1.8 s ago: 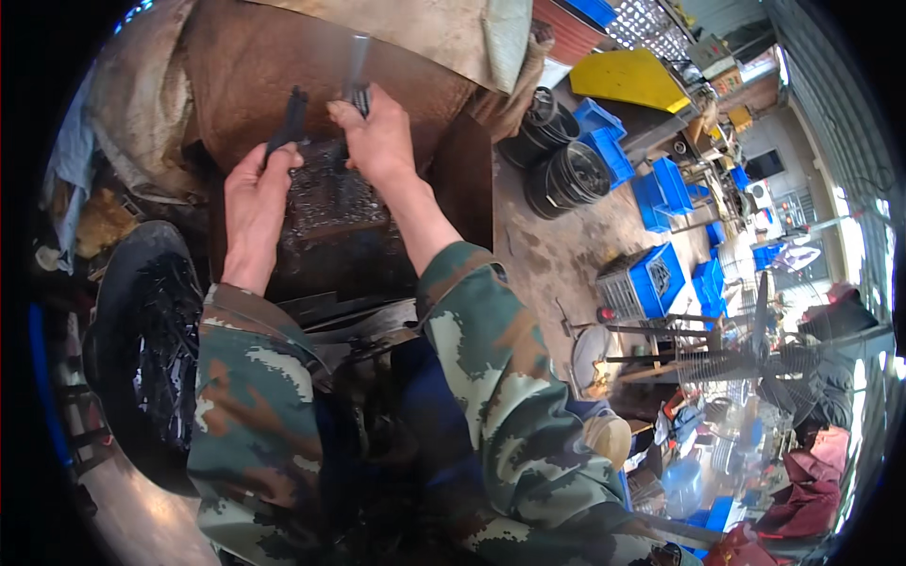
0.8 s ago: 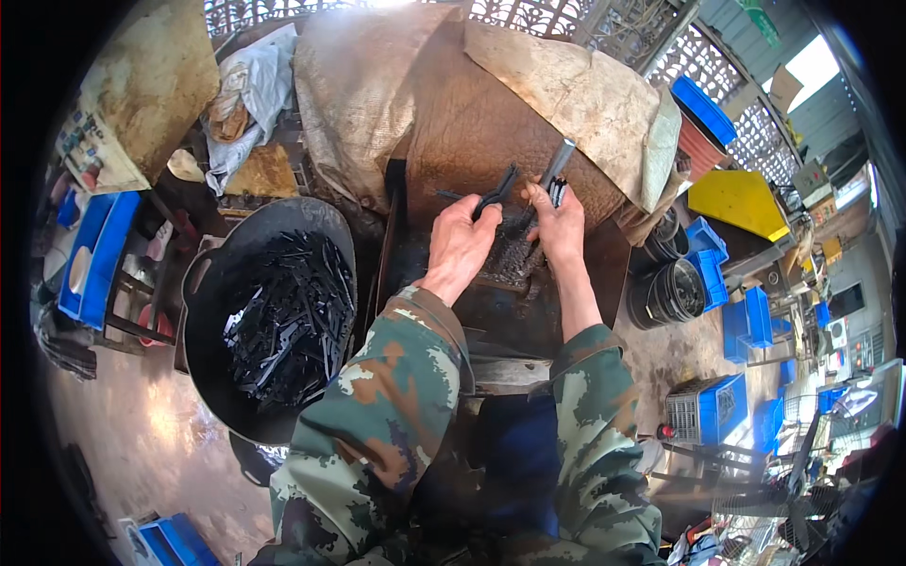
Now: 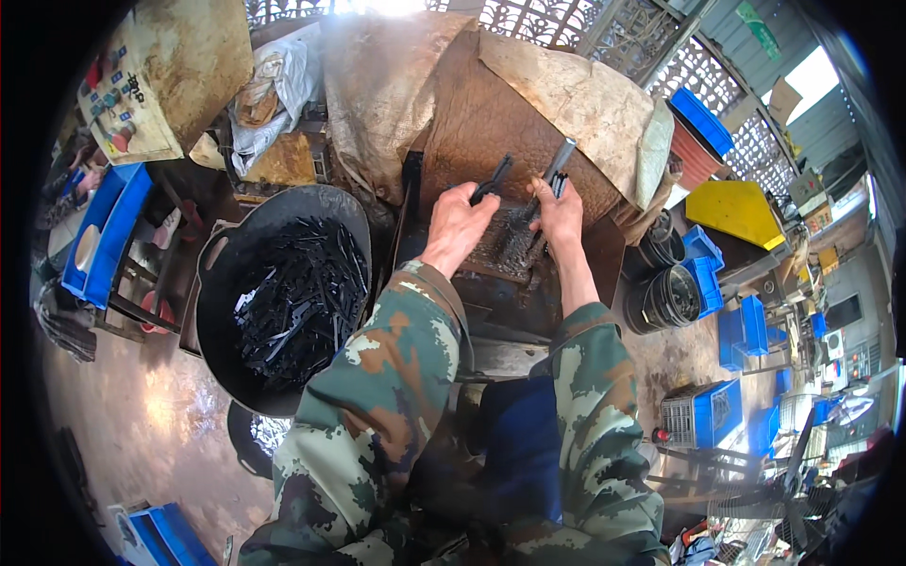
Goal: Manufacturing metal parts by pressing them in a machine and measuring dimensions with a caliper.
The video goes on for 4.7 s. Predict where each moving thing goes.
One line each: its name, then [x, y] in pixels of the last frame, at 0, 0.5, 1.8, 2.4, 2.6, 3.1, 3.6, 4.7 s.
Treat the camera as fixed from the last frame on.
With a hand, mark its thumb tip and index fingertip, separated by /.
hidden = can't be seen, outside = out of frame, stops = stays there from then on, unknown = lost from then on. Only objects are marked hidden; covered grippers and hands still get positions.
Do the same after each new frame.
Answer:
steel lever handle of hinged fixture: [553, 168] [538, 330] [506, 365] [506, 365] [506, 365] [508, 361] [528, 341] [548, 178]
bundle of black metal blanks: [553, 195] [540, 318] [565, 279] [560, 288] [568, 294] [531, 330] [538, 335] [563, 200]
few black metal blanks: [488, 183] [483, 204] [496, 219] [486, 256] [496, 247] [481, 212] [473, 191] [512, 194]
flat metal caliper blank: hidden hidden [549, 246] [533, 266] [556, 266] hidden hidden hidden
left hand: [493, 197]/[488, 201] [481, 219]/[470, 224] [477, 232]/[481, 243] [468, 256]/[478, 253] [477, 246]/[476, 245] [462, 226]/[454, 225] [460, 207]/[453, 210] [497, 207]/[495, 204]
right hand: [535, 178]/[539, 183] [515, 329]/[516, 307] [559, 243]/[553, 246] [557, 250]/[548, 253] [578, 251]/[565, 256] [517, 335]/[516, 317] [516, 340]/[513, 315] [545, 172]/[543, 176]

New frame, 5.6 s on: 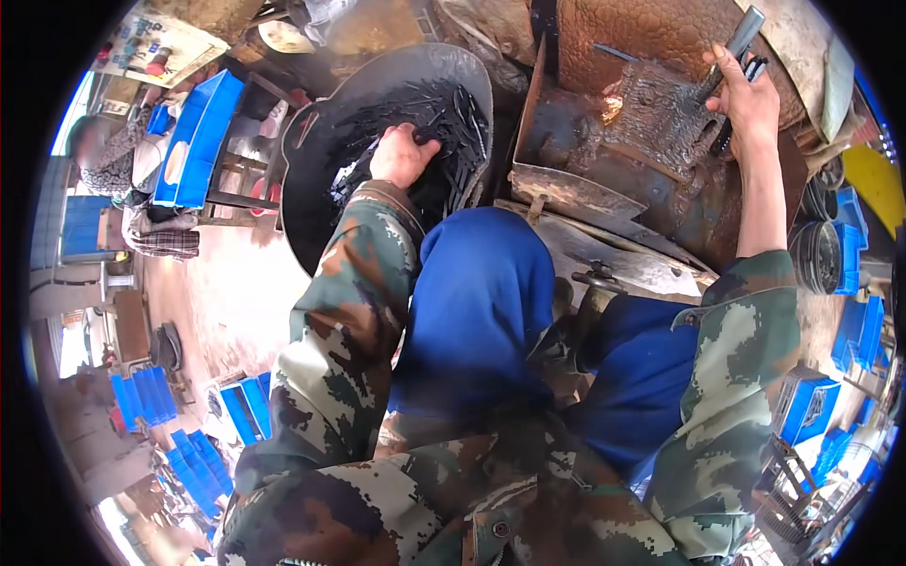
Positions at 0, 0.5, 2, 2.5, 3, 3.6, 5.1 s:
left hand: [431, 139]/[410, 129] [420, 117]/[422, 113] [672, 60]/[664, 83] [676, 59]/[669, 79] [676, 63]/[667, 83] [673, 61]/[663, 81] [669, 67]/[648, 82]

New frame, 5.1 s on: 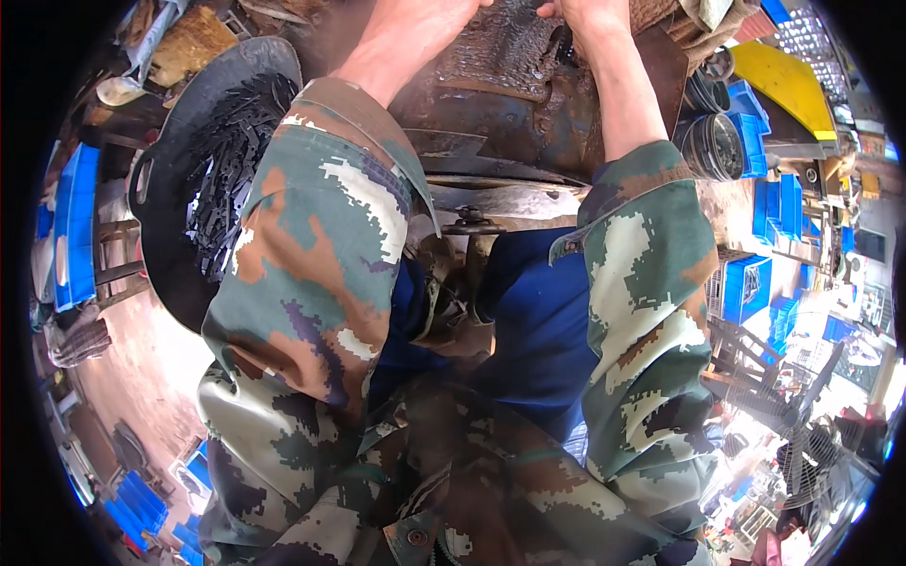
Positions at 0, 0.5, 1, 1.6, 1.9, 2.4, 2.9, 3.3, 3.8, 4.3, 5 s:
steel lever handle of hinged fixture: hidden hidden hidden hidden hidden hidden hidden [582, 133] [519, 227] stops
bundle of black metal blanks: hidden hidden hidden hidden hidden hidden hidden [586, 116] [540, 162] [596, 105] [610, 110]
few black metal blanks: hidden hidden hidden hidden hidden hidden hidden outside [474, 52] [523, 4] [495, 52]
flat metal caliper blank: hidden hidden hidden hidden hidden hidden hidden hidden hidden [557, 34] [568, 69]
left hand: outside/[467, 3] outside/[466, 1] outside/[466, 5] outside/[471, 5] outside/[469, 4] outside/[471, 2] outside outside/[476, 4] [452, 69]/[445, 60] [530, 31]/[522, 47] [466, 56]/[468, 68]
right hand: outside outside outside outside outside outside outside [529, 142]/[533, 106] [531, 184]/[514, 160] [590, 42]/[579, 43] [593, 45]/[583, 55]

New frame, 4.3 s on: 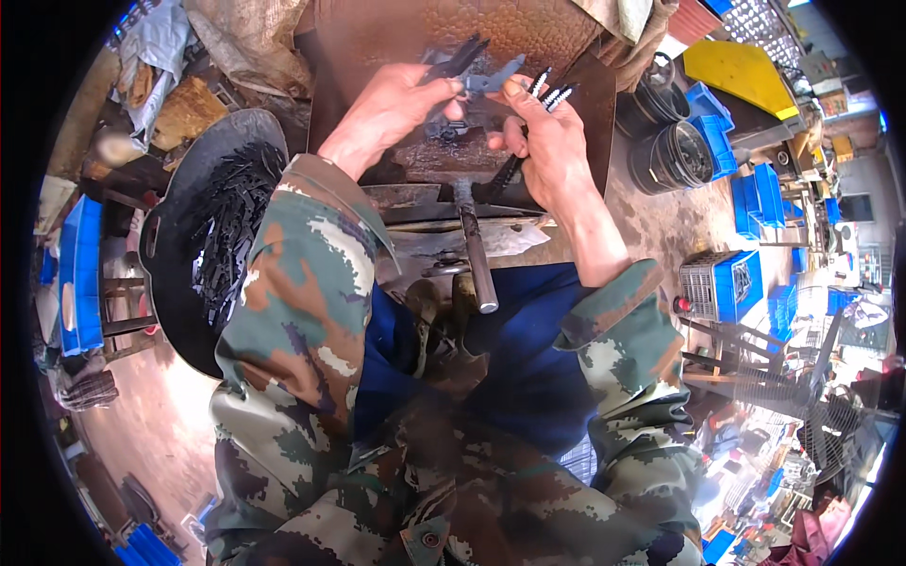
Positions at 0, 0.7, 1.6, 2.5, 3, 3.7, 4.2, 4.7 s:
steel lever handle of hinged fixture: [476, 256] [476, 256] [476, 256] [512, 182] [500, 13] outside hidden hidden
bundle of black metal blanks: [527, 139] [537, 140] [562, 153] [527, 168] [530, 29] [525, 24] hidden hidden
few black metal blanks: [453, 62] [444, 107] [439, 102] [418, 43] [432, 37] [452, 41] [417, 48] [496, 32]
flat metal caliper blank: [484, 83] [495, 113] hidden hidden hidden hidden hidden hidden
left hand: [462, 85]/[459, 101] [419, 115]/[423, 124] [415, 113]/[420, 109] [400, 61]/[403, 62] [416, 60]/[415, 54] [433, 60]/[429, 66] [404, 63]/[402, 65] [482, 46]/[485, 52]
right hand: [512, 85]/[503, 88] [511, 87]/[507, 98] [569, 92]/[561, 103] [489, 191]/[488, 158] [487, 13]/[486, 17] [482, 5]/[485, 8] outside/[470, 5] outside

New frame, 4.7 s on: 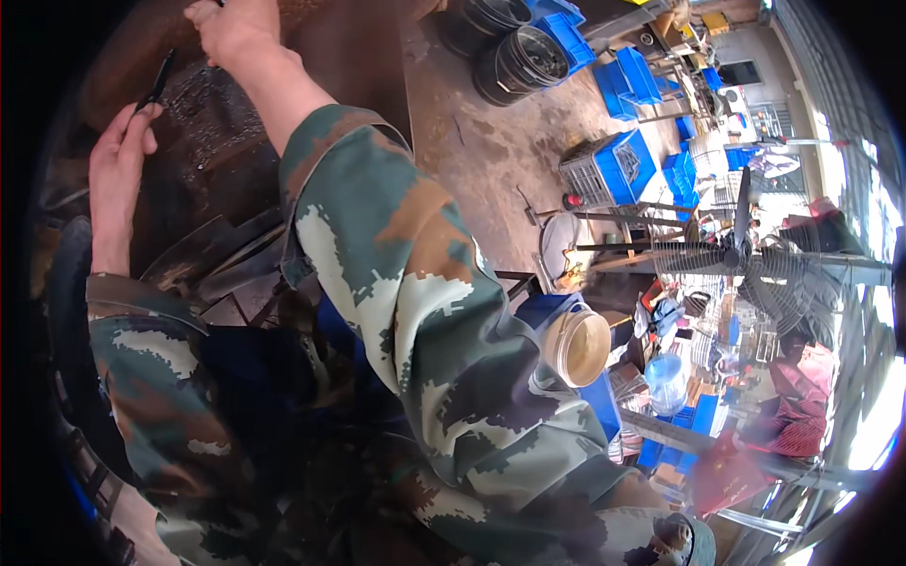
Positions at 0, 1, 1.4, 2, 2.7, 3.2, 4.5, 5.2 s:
steel lever handle of hinged fixture: hidden hidden hidden hidden hidden hidden [114, 112] [230, 326]
bundle of black metal blanks: hidden hidden hidden [176, 129] hidden hidden [175, 121] [236, 297]
few black metal blanks: [156, 85] [105, 160] hidden hidden hidden hidden [99, 159] [152, 196]
left hand: [147, 111]/[157, 110] [101, 180]/[111, 177] [94, 182]/[103, 184] [86, 177]/[82, 173] [85, 177]/[96, 186] [93, 177]/[102, 183] [101, 177]/[107, 170] [143, 224]/[142, 219]
right hand: [189, 11]/outside [114, 84]/[131, 72] [113, 86]/[129, 79] [115, 79]/[132, 77] [110, 84]/[126, 86] [109, 83]/[127, 85] [123, 127]/[138, 120] [251, 295]/[214, 293]

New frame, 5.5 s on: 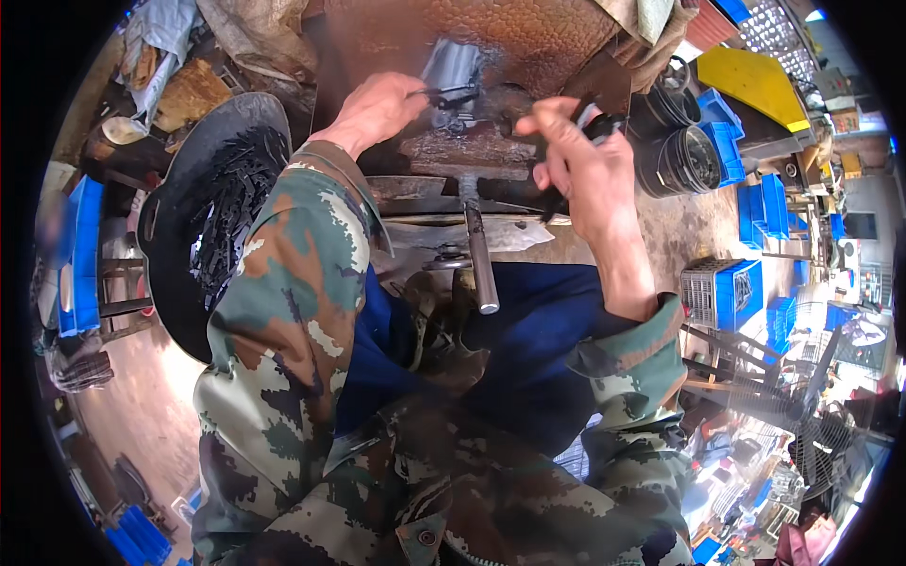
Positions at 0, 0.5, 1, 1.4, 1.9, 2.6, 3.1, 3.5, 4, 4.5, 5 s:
steel lever handle of hinged fixture: [478, 256] [478, 256] [478, 256] [478, 256] [478, 256] [480, 248] [500, 31] outside [508, 3] stops
bundle of black metal blanks: [583, 141] [532, 126] [543, 136] [566, 151] [582, 164] [526, 245] [562, 56] [562, 38] [607, 87] [684, 298] [743, 417]
few black metal blanks: [449, 93] [488, 58] [442, 99] [450, 113] [452, 115] hidden hidden hidden hidden hidden hidden
flat metal caliper blank: hidden [498, 82] [504, 101] [557, 111] hidden hidden hidden hidden hidden hidden hidden
left hand: [421, 100]/[417, 101] [483, 82]/[485, 101] [419, 103]/[428, 103] [422, 122]/[437, 117] [427, 113]/[433, 104] [441, 54]/[442, 54] [456, 35]/[461, 36] [498, 46]/[503, 50] [528, 25]/[580, 58] [771, 249]/[788, 223] [871, 325]/[858, 345]
right hand: [549, 110]/[539, 114] [513, 70]/[503, 86] [531, 74]/[523, 89] [601, 87]/[573, 93] [605, 105]/[602, 110] [496, 258]/[488, 228] [521, 23]/[518, 23] [523, 1]/[529, 8] [628, 39]/[619, 47] [608, 307]/[612, 286] [715, 431]/[699, 410]

